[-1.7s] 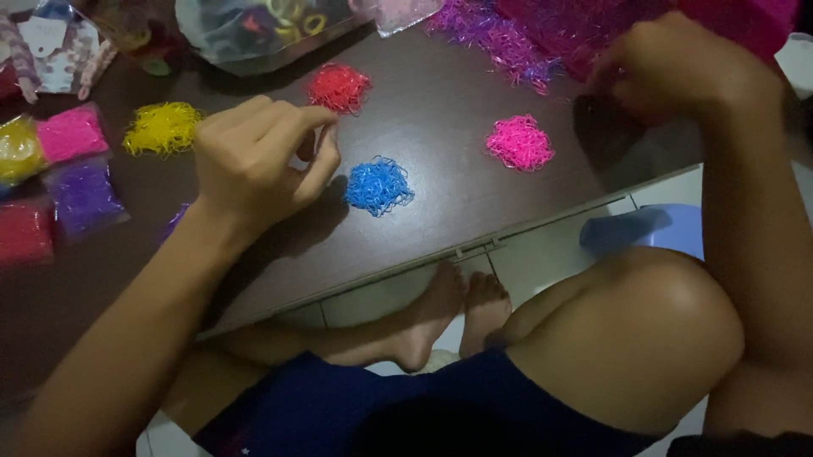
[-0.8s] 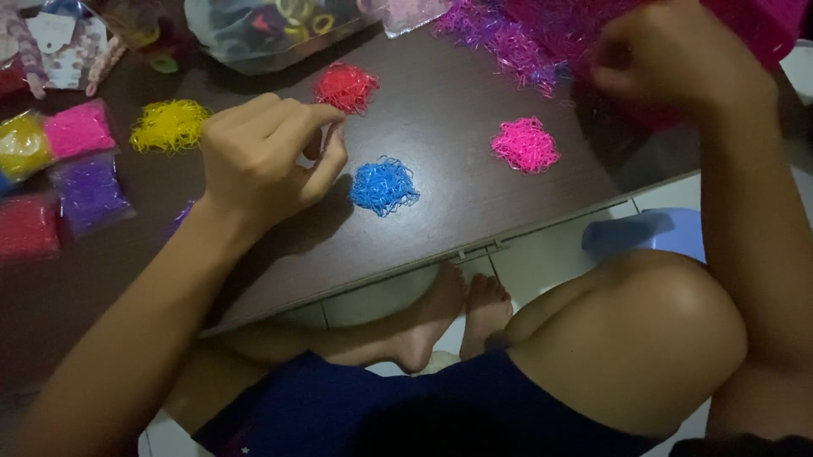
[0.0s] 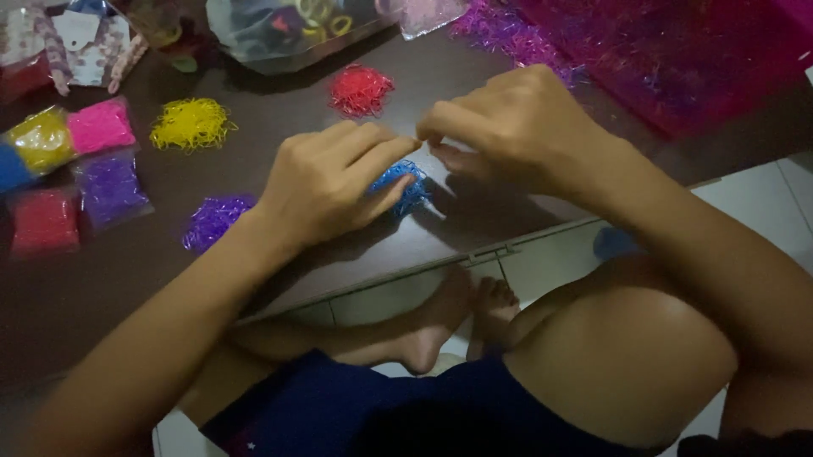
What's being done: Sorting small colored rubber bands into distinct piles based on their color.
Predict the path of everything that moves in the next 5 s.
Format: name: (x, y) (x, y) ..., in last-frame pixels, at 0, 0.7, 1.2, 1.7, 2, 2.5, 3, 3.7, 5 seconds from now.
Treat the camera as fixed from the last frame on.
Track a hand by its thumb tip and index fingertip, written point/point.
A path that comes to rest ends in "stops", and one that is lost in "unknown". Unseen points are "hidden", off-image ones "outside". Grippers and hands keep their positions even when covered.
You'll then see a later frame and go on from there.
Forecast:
small red rubber band: hidden hidden hidden hidden hidden (412, 65) (373, 44) (331, 89) hidden
left hand: (403, 162)/(407, 137) (298, 110)/(290, 108) (212, 88)/(192, 88) (267, 70)/(244, 82) (276, 75)/(251, 81) (290, 85)/(268, 84) (300, 85)/(275, 85) (301, 88)/(277, 83) (298, 79)/(284, 84)
right hand: (445, 139)/(439, 133) (436, 106)/(433, 98) (562, 53)/(550, 35) (540, 82)/(533, 66) (526, 84)/(531, 69) (429, 70)/(424, 56) (376, 48)/(376, 40) (342, 93)/(333, 78) (545, 81)/(534, 68)

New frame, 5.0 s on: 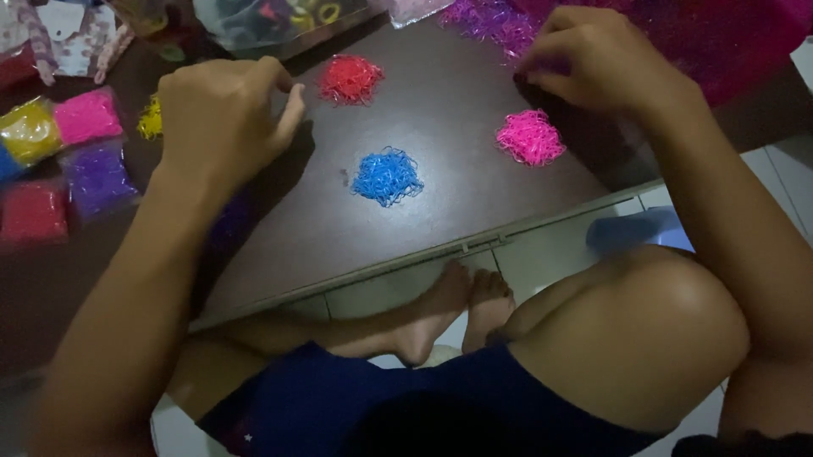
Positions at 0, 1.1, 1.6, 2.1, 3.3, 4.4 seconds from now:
small pink rubber band: (521, 76) (523, 107) (509, 121) hidden hidden hidden
right hand: (539, 77)/(528, 64) (539, 105)/(520, 85) (539, 110)/(519, 113) (566, 62)/(555, 44) (554, 77)/(550, 57) (564, 56)/(560, 42)

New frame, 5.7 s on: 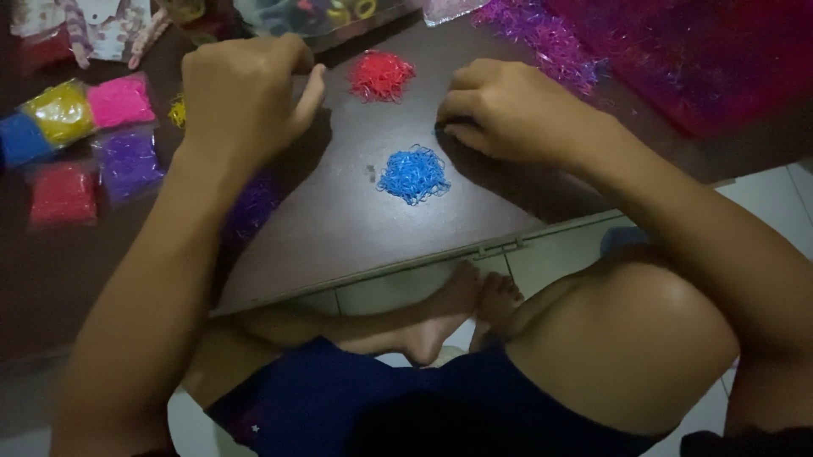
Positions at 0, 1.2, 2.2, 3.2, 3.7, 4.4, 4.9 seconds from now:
small purple rubber band: hidden hidden hidden (532, 86) (524, 84) (437, 151) (429, 148)
left hand: (311, 58)/(295, 58) (316, 66)/(300, 67) (324, 77)/(307, 78) (327, 79)/(312, 79) (345, 88)/(339, 60) (429, 143)/(422, 140) (425, 141)/(416, 135)
right hand: (457, 123)/(452, 114) (615, 57)/(608, 39) (575, 72)/(567, 56) (549, 88)/(539, 74) (530, 84)/(525, 69) (452, 150)/(453, 140) (442, 152)/(445, 140)

